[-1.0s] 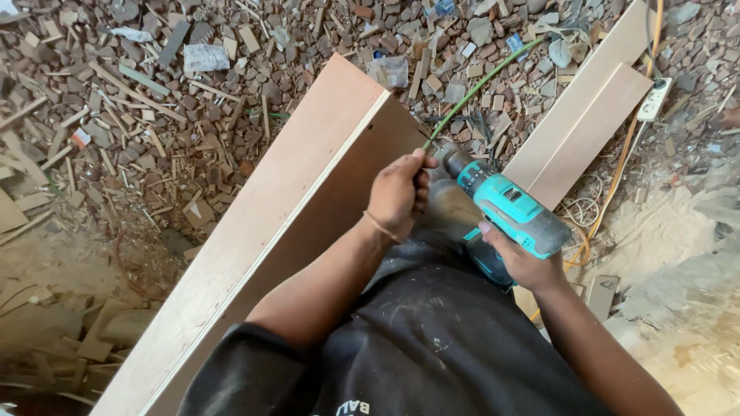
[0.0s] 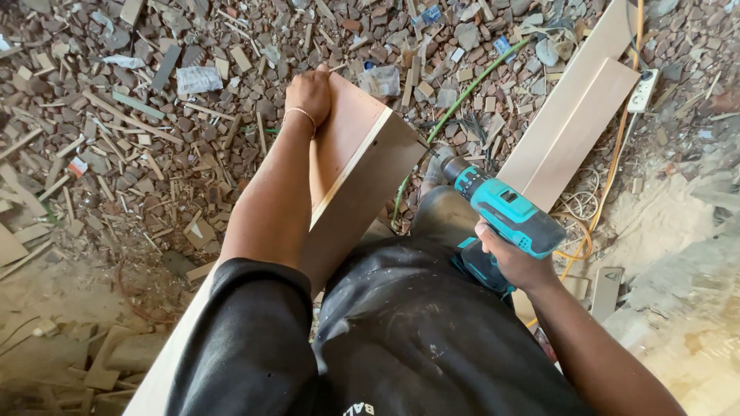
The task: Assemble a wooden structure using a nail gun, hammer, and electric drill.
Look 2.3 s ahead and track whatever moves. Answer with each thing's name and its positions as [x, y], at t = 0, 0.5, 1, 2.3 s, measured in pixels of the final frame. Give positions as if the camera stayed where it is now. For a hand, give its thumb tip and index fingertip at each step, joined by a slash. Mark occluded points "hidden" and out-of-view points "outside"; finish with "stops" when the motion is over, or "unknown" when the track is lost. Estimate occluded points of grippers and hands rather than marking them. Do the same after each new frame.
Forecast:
teal cordless drill: [506, 213] [503, 210] [500, 206] [492, 195]
right hand: [479, 228]/[480, 221] [477, 224]/[478, 218] [474, 221]/[474, 220] [468, 212]/[468, 209]

